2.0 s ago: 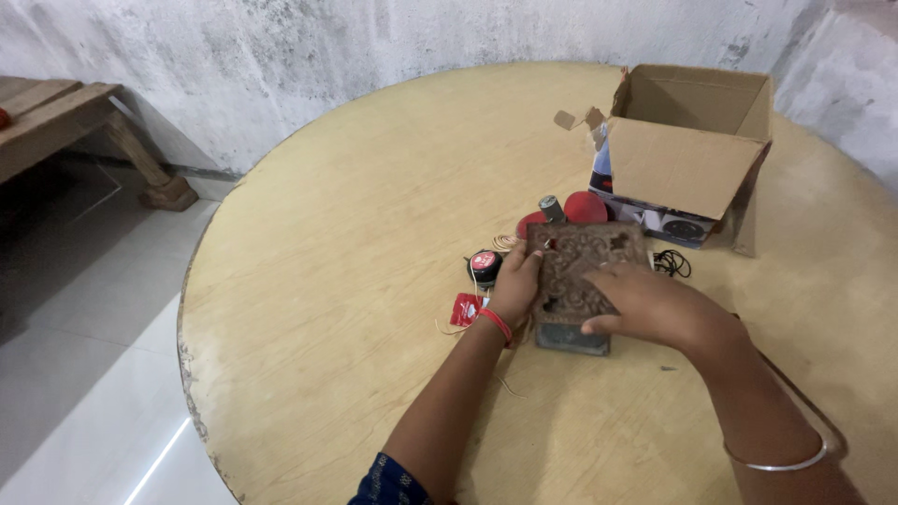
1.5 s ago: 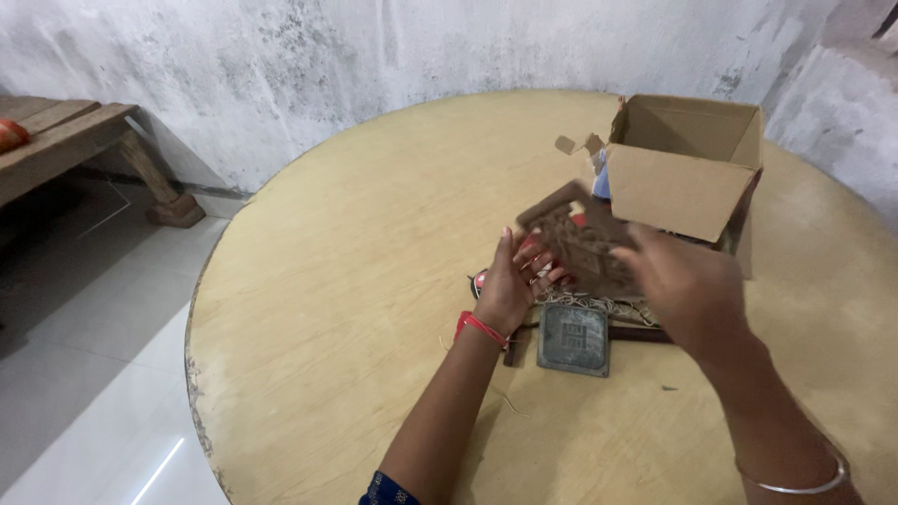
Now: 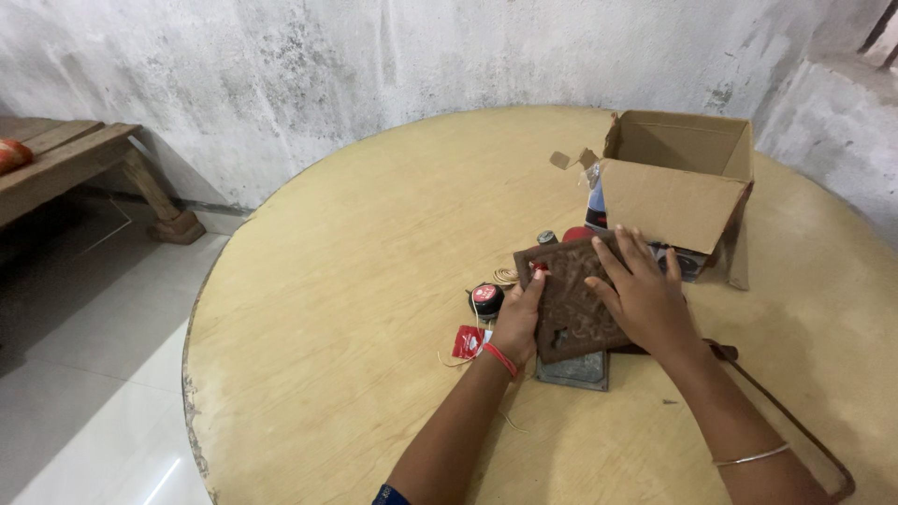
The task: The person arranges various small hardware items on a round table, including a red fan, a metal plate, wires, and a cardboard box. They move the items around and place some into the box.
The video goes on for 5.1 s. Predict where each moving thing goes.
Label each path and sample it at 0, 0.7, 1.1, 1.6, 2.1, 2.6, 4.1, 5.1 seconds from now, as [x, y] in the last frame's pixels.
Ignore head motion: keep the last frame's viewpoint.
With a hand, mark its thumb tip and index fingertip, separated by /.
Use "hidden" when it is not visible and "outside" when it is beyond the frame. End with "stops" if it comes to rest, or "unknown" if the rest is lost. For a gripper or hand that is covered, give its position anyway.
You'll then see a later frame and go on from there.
carved brown square plate: [586, 297] [582, 306] [582, 308] [582, 315] [584, 318] [587, 314] [579, 303] [728, 237]
left hand: [539, 273]/[555, 274] [543, 277]/[561, 280] [542, 276]/[564, 280] [544, 278]/[566, 285] [542, 280]/[565, 286] [541, 279]/[566, 285] [525, 265]/[555, 269] [605, 203]/[607, 195]
right hand: [589, 282]/[600, 240] [570, 292]/[580, 260] [561, 299]/[580, 260] [559, 303]/[578, 264] [550, 316]/[567, 266] [553, 308]/[572, 259] [551, 311]/[554, 254] [748, 226]/[780, 208]

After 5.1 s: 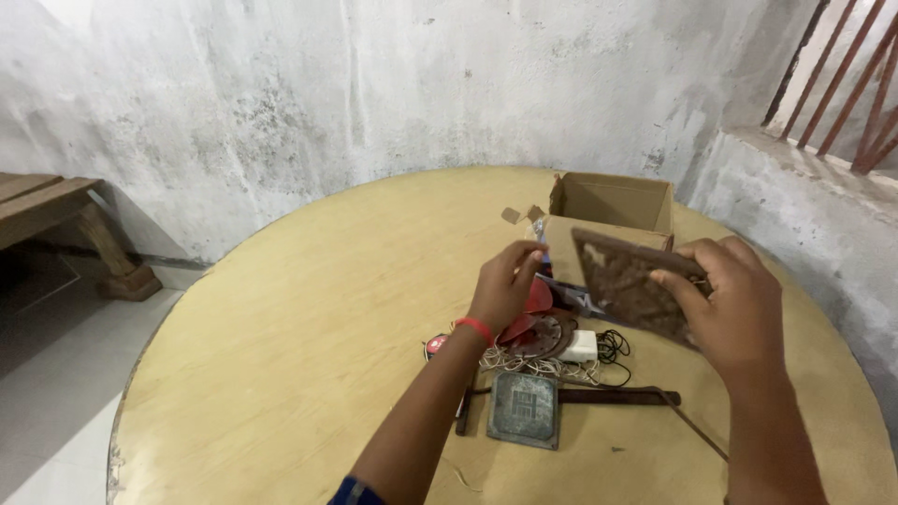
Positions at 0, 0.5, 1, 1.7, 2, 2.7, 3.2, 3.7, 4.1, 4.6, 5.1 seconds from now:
carved brown square plate: [640, 288] [658, 276] [718, 232] [674, 232] [650, 249] [610, 236] [591, 254] [593, 283] [589, 280] [591, 279] hidden
open cardboard box: [608, 224] [613, 238] [627, 239] [631, 264] [628, 259] [612, 261] [616, 258] [626, 263] [616, 260] [617, 263] [626, 260]
left hand: [538, 257]/[541, 249] [550, 236]/[552, 220] [689, 272]/[670, 259] [633, 287]/[632, 270] [642, 301]/[644, 281] [604, 324]/[621, 284] [601, 321]/[616, 292] [597, 315]/[588, 296] [606, 307]/[600, 283] [597, 308]/[591, 279] [590, 337]/[591, 294]
right hand: [654, 278]/[678, 262] [684, 266]/[708, 250] [746, 245]/[773, 238] [708, 249]/[733, 242] [662, 262]/[677, 252] [616, 233]/[619, 219] [614, 253]/[625, 243] [614, 272]/[613, 274] [606, 290]/[605, 287] [614, 283]/[612, 280] [590, 278]/[583, 263]

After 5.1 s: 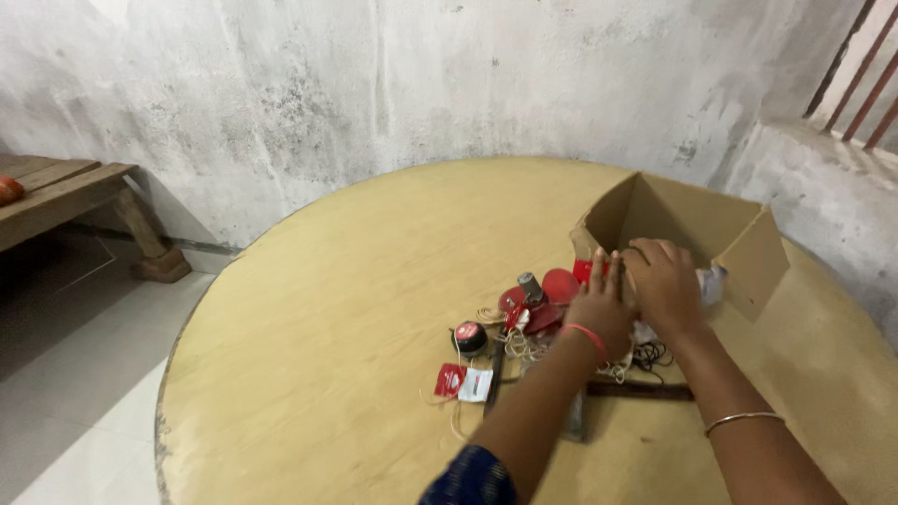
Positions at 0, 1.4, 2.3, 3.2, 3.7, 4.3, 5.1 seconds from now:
red fan with small motor: [535, 295] [539, 273] [534, 328] [530, 327] [530, 329] [529, 327] [497, 309]
left hand: [627, 327]/[630, 284] [519, 325]/[505, 299] [514, 325]/[516, 321] [509, 326]/[515, 321] [508, 327]/[512, 319] [510, 326]/[512, 320] [479, 317]/[475, 307]
right hand: [631, 268]/[625, 252] [571, 286]/[566, 271] [545, 343]/[545, 311] [551, 325]/[550, 321] [569, 320]/[568, 313] [543, 320]/[542, 309] [550, 336]/[551, 316]

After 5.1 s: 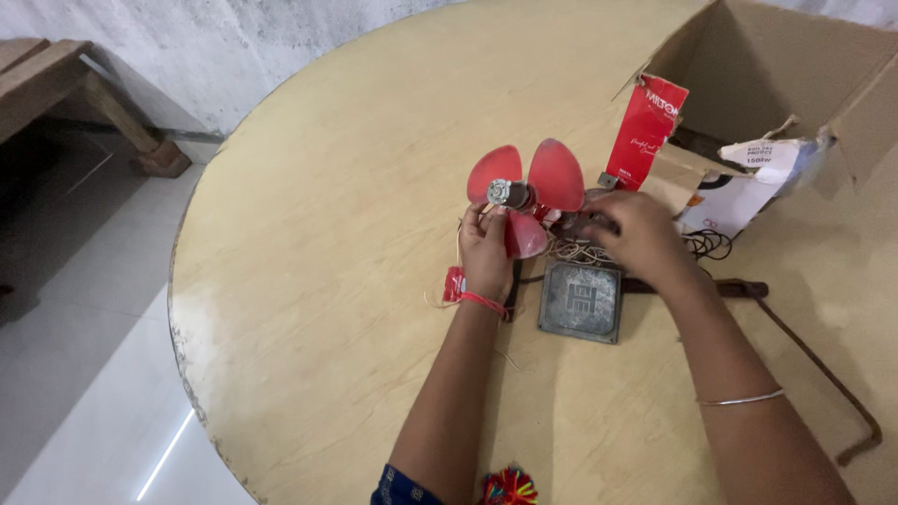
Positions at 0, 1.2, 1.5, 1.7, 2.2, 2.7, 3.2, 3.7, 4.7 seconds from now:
red fan with small motor: [519, 198] [551, 224] [539, 214] [536, 209] [543, 210] [540, 209] [540, 208] [541, 209] [540, 216]
gray worn cutting disc: [589, 224] [589, 186] [538, 218] [538, 214] [528, 214] [518, 195] [486, 205] [493, 199] [494, 201]
rusty cutting disc with red center: hidden hidden hidden hidden hidden hidden [612, 222] [608, 217] [630, 215]
left hand: [499, 210]/[494, 198] [519, 221]/[519, 203] [518, 220]/[513, 200] [519, 221]/[510, 200] [517, 218]/[506, 198] [519, 220]/[486, 190] [527, 223]/[526, 213] [513, 218]/[517, 218] [501, 210]/[502, 205]
right hand: [585, 232]/[586, 207] [632, 190]/[635, 174] [568, 244]/[571, 225] [564, 245]/[567, 210] [614, 231]/[608, 208] [617, 219]/[606, 213] [619, 230]/[621, 230] [600, 257]/[591, 232] [662, 196]/[643, 180]

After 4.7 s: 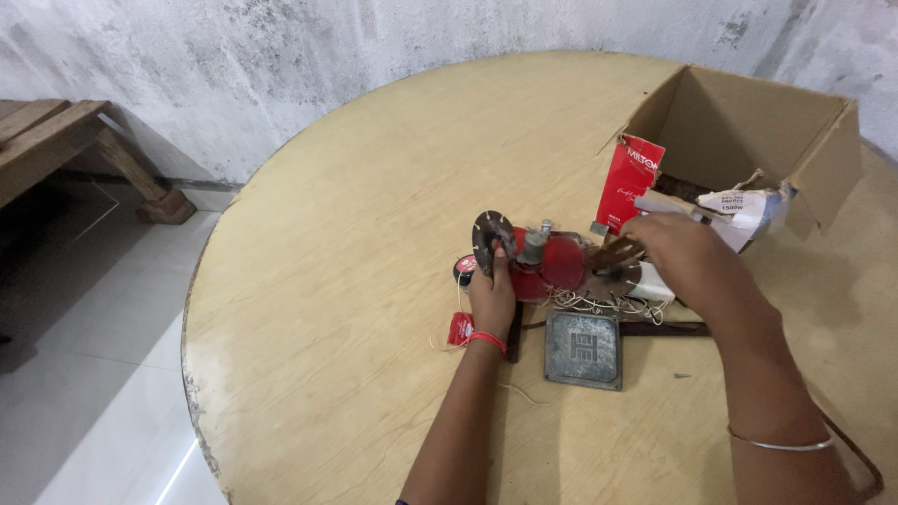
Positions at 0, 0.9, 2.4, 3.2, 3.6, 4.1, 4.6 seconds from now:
red fan with small motor: [536, 255] [529, 256] [519, 260] [526, 258] [510, 236] [471, 228] [445, 237]
gray worn cutting disc: [492, 243] [517, 250] hidden [526, 404] stops
rusty cutting disc with red center: [617, 254] [553, 254] [531, 249] [546, 239] [589, 226] [598, 312] [598, 316]
left hand: [499, 251]/[501, 245] [525, 260]/[513, 272] [520, 262]/[521, 227] [529, 276]/[521, 235] [507, 239]/[500, 213] [445, 216]/[441, 196] [417, 235]/[422, 221]
right hand: [644, 237]/[626, 223] [574, 256]/[562, 243] [535, 295]/[508, 235] [546, 267]/[541, 218] [612, 230]/[611, 187] [606, 283]/[586, 271] [611, 294]/[600, 276]

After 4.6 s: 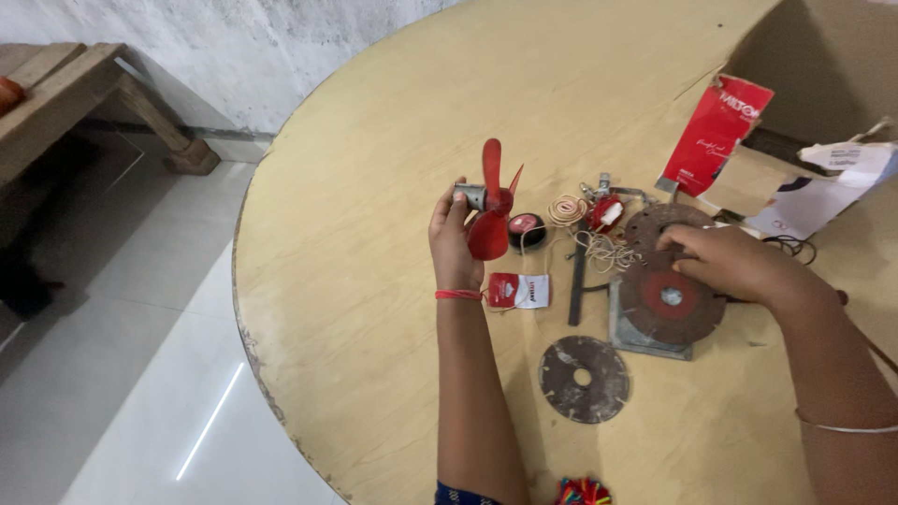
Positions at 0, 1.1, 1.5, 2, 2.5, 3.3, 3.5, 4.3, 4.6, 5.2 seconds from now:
red fan with small motor: [488, 199] [478, 199] [493, 199] [522, 208] [516, 201] [516, 201] [518, 200] [488, 190] [489, 189] [512, 196]
black bicycle bell with red label: [526, 230] [512, 237] [537, 283] [558, 176] [529, 194] [537, 225] [547, 271] [547, 293] stops
small metal screw: hidden hidden [533, 225] [533, 225] [533, 225] [533, 225] [533, 225] [533, 225] [536, 223] [532, 164]
left hand: [459, 196]/[464, 181] [450, 194]/[460, 182] [471, 187]/[476, 174] [516, 206]/[516, 178] [517, 205]/[510, 166] [517, 206]/[511, 170] [517, 202]/[509, 171] [477, 183]/[460, 152] [477, 185]/[460, 150] [496, 188]/[477, 149]
right hand: [676, 267]/[663, 246] [520, 270]/[495, 226] [550, 318]/[516, 269] [560, 215]/[560, 149] [542, 230]/[517, 177] [555, 251]/[525, 209] [560, 299]/[521, 256] [572, 212]/[566, 211] [540, 217]/[528, 198] [543, 165]/[541, 158]

